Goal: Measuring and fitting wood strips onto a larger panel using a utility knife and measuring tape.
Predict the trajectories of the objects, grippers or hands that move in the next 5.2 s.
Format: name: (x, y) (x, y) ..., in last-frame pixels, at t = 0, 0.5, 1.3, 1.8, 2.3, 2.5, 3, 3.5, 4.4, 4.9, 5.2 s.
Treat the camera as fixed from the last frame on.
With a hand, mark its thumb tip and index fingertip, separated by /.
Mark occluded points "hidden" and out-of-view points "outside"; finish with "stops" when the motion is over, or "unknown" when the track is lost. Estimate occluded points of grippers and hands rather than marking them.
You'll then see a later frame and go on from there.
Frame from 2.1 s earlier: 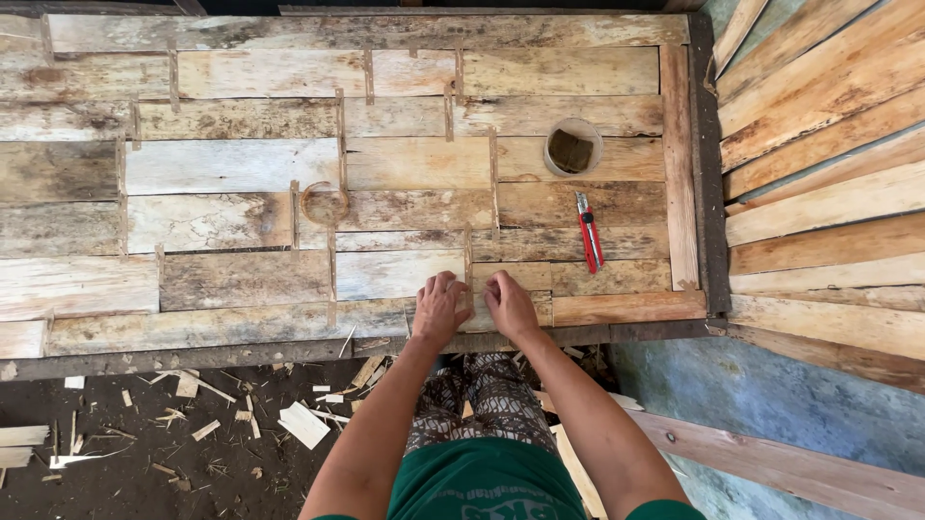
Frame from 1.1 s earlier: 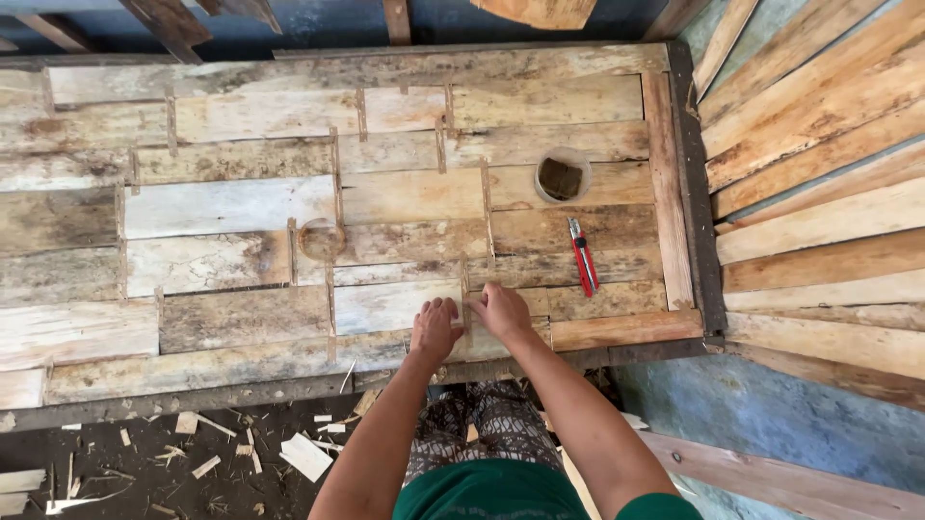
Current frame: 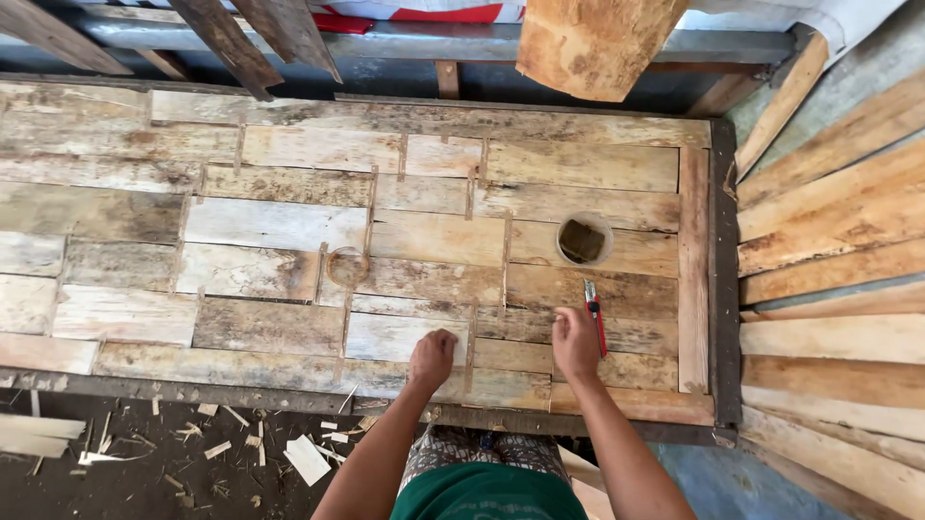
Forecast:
red utility knife: (596, 316) (576, 305) (490, 315) stops
brown paper tape strip: (345, 267) (345, 267) (426, 280) (526, 271) (603, 283) (600, 272) (587, 230) (580, 218) (543, 249) (548, 246) (545, 253)
left hand: (451, 337)/(454, 343) (392, 293)/(383, 274) (438, 281)/(440, 270) (524, 265)/(522, 262) (577, 272)/(572, 275) (578, 278)/(574, 284) (553, 249)/(550, 251) (561, 231)/(549, 228) (509, 280)/(504, 275) (520, 279)/(517, 281) (519, 287)/(517, 288)
right hand: (557, 317)/(558, 310) (571, 313)/(585, 306) (573, 287)/(588, 286) (601, 262)/(604, 252) (587, 278)/(582, 281) (593, 270)/(592, 274) (600, 223)/(600, 228) (558, 234)/(584, 225) (556, 230)/(575, 228) (567, 216)/(581, 217) (541, 242)/(576, 222)

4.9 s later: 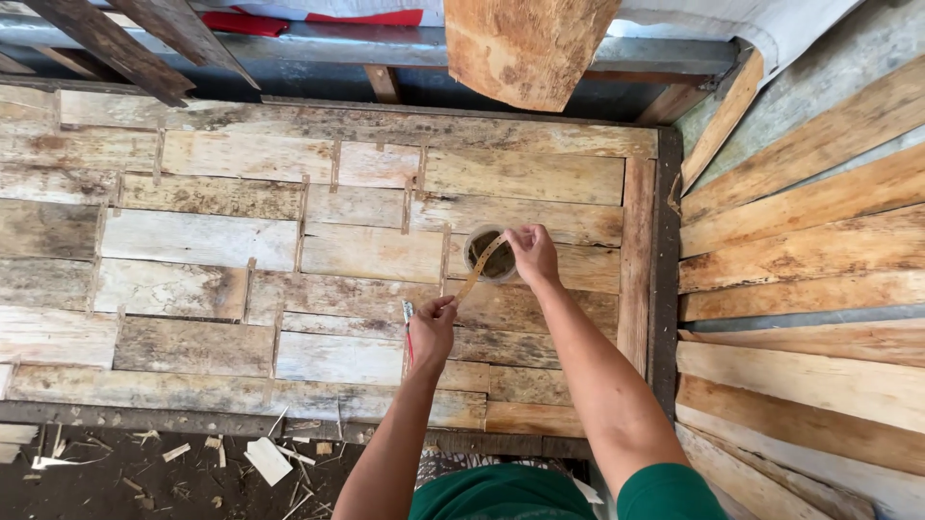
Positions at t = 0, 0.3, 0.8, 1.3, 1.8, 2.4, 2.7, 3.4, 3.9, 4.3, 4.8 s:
brown paper tape strip: (476, 272) (473, 278) (472, 279) (474, 289) (494, 347) (514, 413) (517, 415) (512, 422) (499, 425) stops
left hand: (454, 302)/(453, 302) (454, 309)/(454, 308) (446, 324)/(446, 321) (449, 329)/(449, 327) (474, 398)/(474, 398) (477, 452)/(476, 447) (476, 447)/(476, 442) (478, 461)/(474, 459) (485, 471)/(478, 475) stops
right hand: (503, 233)/(521, 232) (477, 260)/(514, 238) (492, 235)/(513, 237) (501, 244)/(508, 244) (508, 291)/(513, 289) (531, 374)/(535, 374) (527, 383)/(531, 383) (514, 382)/(518, 379) (498, 366)/(502, 365) stops

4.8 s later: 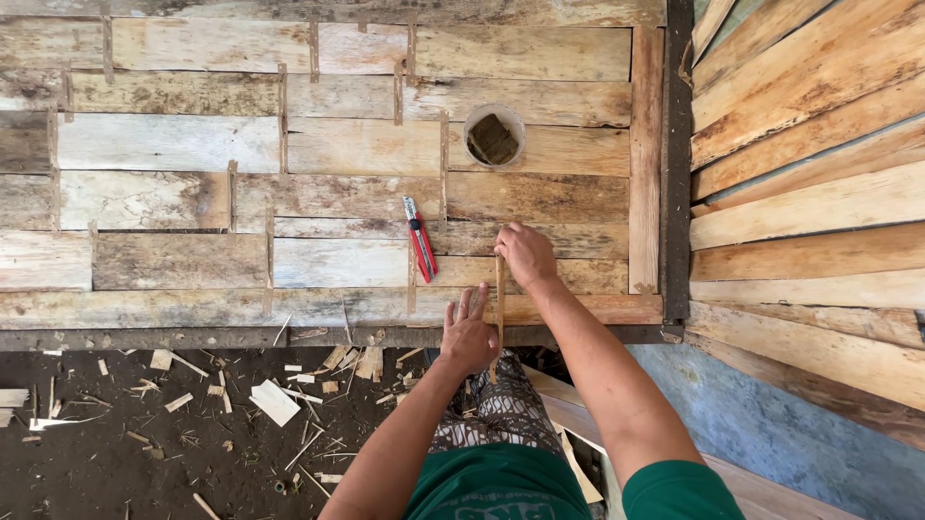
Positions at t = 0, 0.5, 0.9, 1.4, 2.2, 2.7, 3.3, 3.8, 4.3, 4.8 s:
left hand: (492, 344)/(487, 351) (501, 356)/(489, 352) (472, 294)/(485, 267) (472, 290)/(484, 267) (477, 293)/(485, 269) (476, 291)/(484, 267) (478, 287)/(487, 265) (469, 295)/(499, 263) (469, 292)/(499, 263) (477, 288)/(487, 259)
right hand: (496, 250)/(503, 247) (504, 246)/(511, 244) (500, 249)/(513, 246) (495, 250)/(514, 249) (499, 257)/(514, 244) (496, 265)/(512, 246) (498, 275)/(511, 247) (495, 241)/(518, 236) (498, 244)/(519, 243) (499, 256)/(525, 268)

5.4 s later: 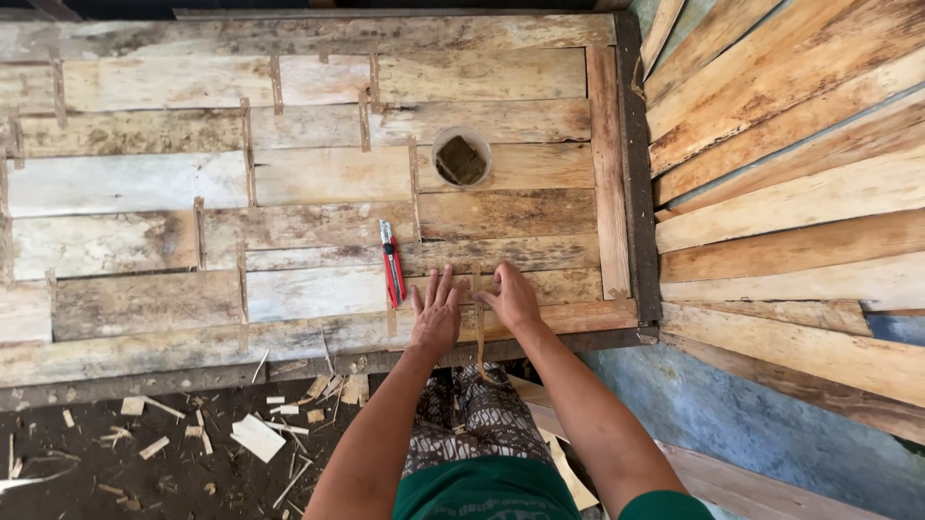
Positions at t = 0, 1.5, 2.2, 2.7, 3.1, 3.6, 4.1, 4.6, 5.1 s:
brown paper tape strip: (478, 324) (479, 327) (480, 321) (480, 321) (481, 321) (481, 327) (477, 328) (459, 326) (438, 325)
left hand: (454, 308)/(464, 280) (453, 307)/(460, 276) (486, 354)/(477, 360) (488, 358)/(482, 367) (487, 351)/(484, 374) (486, 356)/(486, 370) (483, 357)/(484, 370) (516, 369)/(508, 376) (439, 324)/(438, 328)
right hand: (475, 290)/(500, 279) (477, 320)/(494, 288) (476, 320)/(495, 290) (479, 339)/(489, 290) (478, 332)/(492, 291) (483, 333)/(491, 286) (476, 336)/(486, 291) (477, 331)/(490, 280) (480, 313)/(493, 286)

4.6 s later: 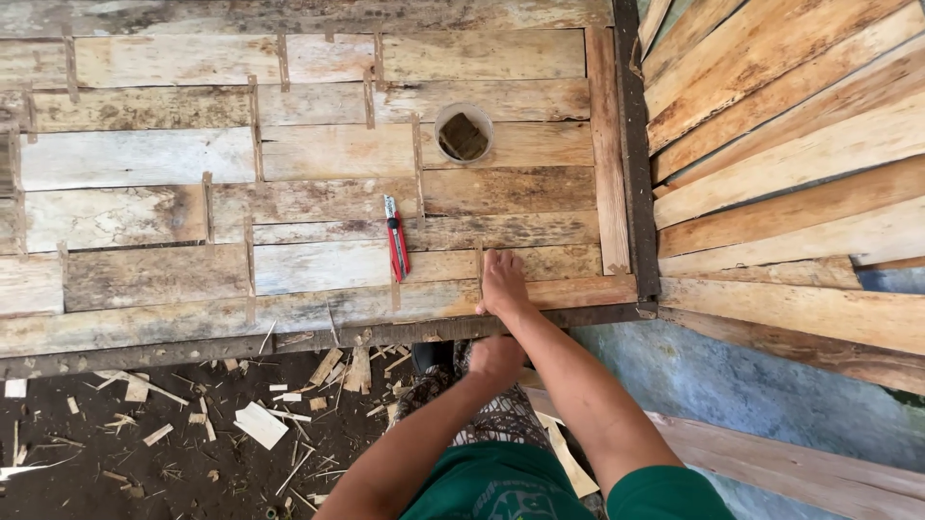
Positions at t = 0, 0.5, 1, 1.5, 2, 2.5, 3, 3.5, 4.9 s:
brown paper tape strip: (460, 306) (440, 303) (439, 286) (436, 286) (467, 257) (483, 198) (478, 146) (475, 148) (459, 165)
left hand: (517, 350)/(509, 357) (441, 302)/(440, 307) (440, 292)/(437, 302) (439, 293)/(435, 300) (466, 260)/(465, 268) (465, 230)/(466, 233) (455, 158)/(450, 151) (463, 150)/(453, 142) (441, 185)/(441, 178)
right hand: (479, 312)/(490, 261) (481, 295)/(494, 268) (472, 297)/(495, 278) (474, 273)/(500, 274) (464, 253)/(466, 255) (481, 198)/(488, 195) (483, 140)/(499, 125) (469, 148)/(486, 151) (475, 131)/(482, 149)

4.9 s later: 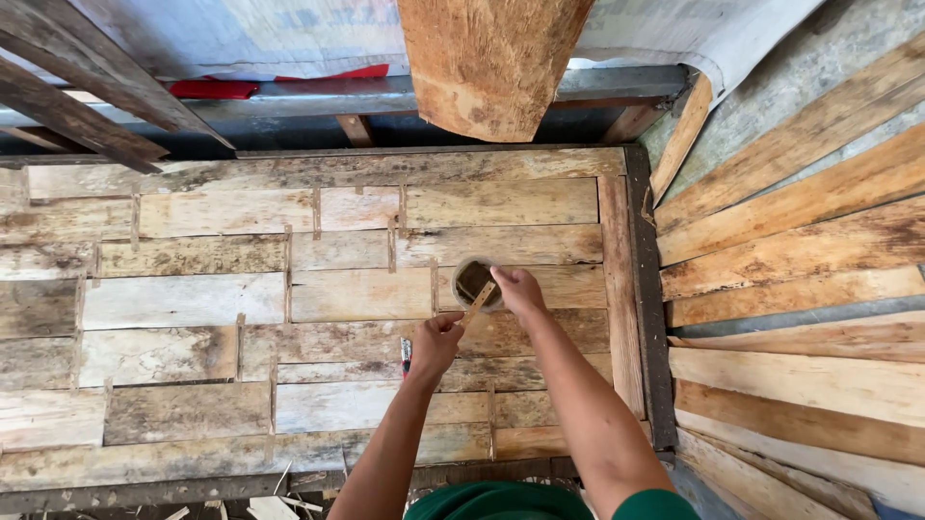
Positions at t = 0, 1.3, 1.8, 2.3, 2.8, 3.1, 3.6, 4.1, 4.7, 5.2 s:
brown paper tape strip: (478, 302) (599, 269) (606, 240) (612, 228) (622, 203) (620, 205) (614, 189) stops
left hand: (460, 327)/(461, 316) (605, 299)/(590, 296) (593, 196)/(598, 167) (598, 196)/(601, 164) (600, 193)/(604, 162) (603, 194)/(603, 170) stops
right hand: (495, 268)/(503, 282) (602, 244)/(608, 245) (613, 219)/(619, 224) (617, 209)/(622, 209) (621, 180)/(625, 179) (621, 184)/(625, 182) (612, 163)/(617, 161) stops

